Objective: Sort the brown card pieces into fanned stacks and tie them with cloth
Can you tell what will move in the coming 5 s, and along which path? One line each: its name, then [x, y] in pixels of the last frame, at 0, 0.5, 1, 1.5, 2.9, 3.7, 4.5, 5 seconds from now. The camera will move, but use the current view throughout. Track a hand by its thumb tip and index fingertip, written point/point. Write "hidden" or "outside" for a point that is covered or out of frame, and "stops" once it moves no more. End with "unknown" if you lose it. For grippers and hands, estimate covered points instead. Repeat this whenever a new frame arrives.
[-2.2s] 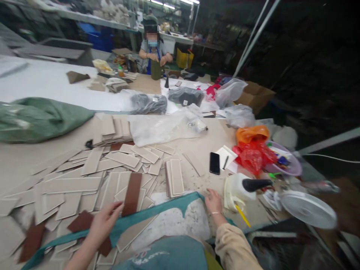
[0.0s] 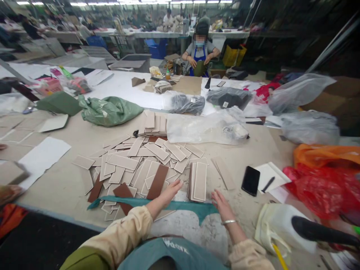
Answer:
teal cloth strip: [166, 205] [166, 205] [166, 205] [166, 205] [184, 207] [167, 213] stops
thick stack of brown cards: [198, 181] [196, 178] [194, 178] [202, 174] [209, 210] [189, 202] [185, 209] [196, 214]
right hand: [215, 192]/[213, 189] [193, 182]/[196, 178] [191, 182]/[201, 173] [200, 186]/[210, 169] [203, 215]/[219, 201] [181, 217]/[195, 197] [200, 211]/[198, 204] [207, 208]/[206, 209]

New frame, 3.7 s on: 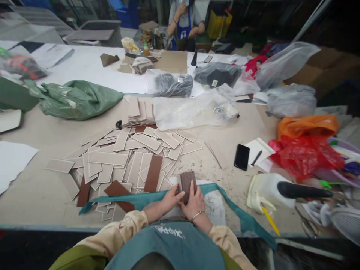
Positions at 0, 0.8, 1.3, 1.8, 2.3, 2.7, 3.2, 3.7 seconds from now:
thick stack of brown cards: [187, 187] [184, 194] [196, 196] [205, 198] [208, 198] [207, 197] [207, 193] [207, 193]
left hand: [185, 193]/[184, 184] [184, 189]/[181, 185] [193, 194]/[194, 186] [196, 193]/[195, 182] [194, 200]/[191, 187] [183, 190]/[180, 183] [156, 178]/[149, 166] [171, 185]/[170, 178]
right hand: [182, 202]/[193, 181] [199, 193]/[196, 186] [205, 189]/[204, 190] [224, 195]/[219, 192] [226, 193]/[230, 186] [219, 198]/[221, 192] [190, 187]/[187, 182] [170, 177]/[168, 179]

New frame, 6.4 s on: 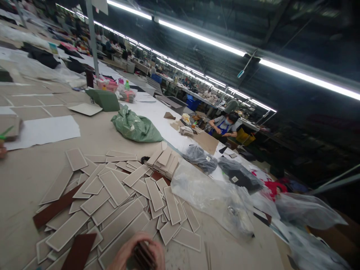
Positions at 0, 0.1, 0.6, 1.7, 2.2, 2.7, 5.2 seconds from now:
small stack of beige-backed brown cards: [143, 256] [141, 257] [150, 237] hidden hidden outside hidden
left hand: outside/[149, 244] outside/[149, 247] [146, 250]/[148, 221] unknown

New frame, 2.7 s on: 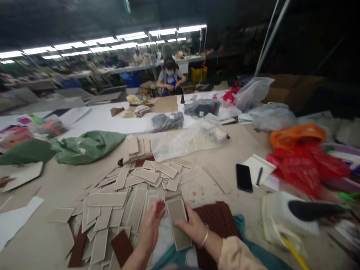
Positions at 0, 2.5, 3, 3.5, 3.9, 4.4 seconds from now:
bunch of beige-backed brown cards: hidden [127, 260] [127, 260] [144, 251] [151, 235] [148, 235]
left hand: [155, 205]/[161, 202] [110, 223]/[106, 219] outside [139, 258]/[138, 255] [145, 238]/[151, 236] unknown

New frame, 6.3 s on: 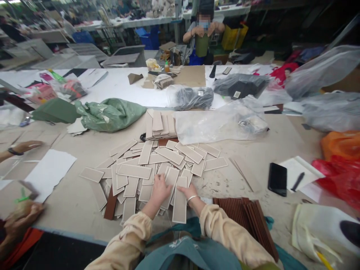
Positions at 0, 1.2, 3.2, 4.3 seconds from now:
bunch of beige-backed brown cards: [179, 199] [176, 198] [169, 202] [181, 187]
left hand: [170, 185]/[164, 174] [172, 188]/[168, 183] [159, 189]/[167, 189] unknown
right hand: [176, 186]/[179, 183] [176, 189]/[182, 185] [179, 204]/[180, 206] [189, 201]/[188, 184]

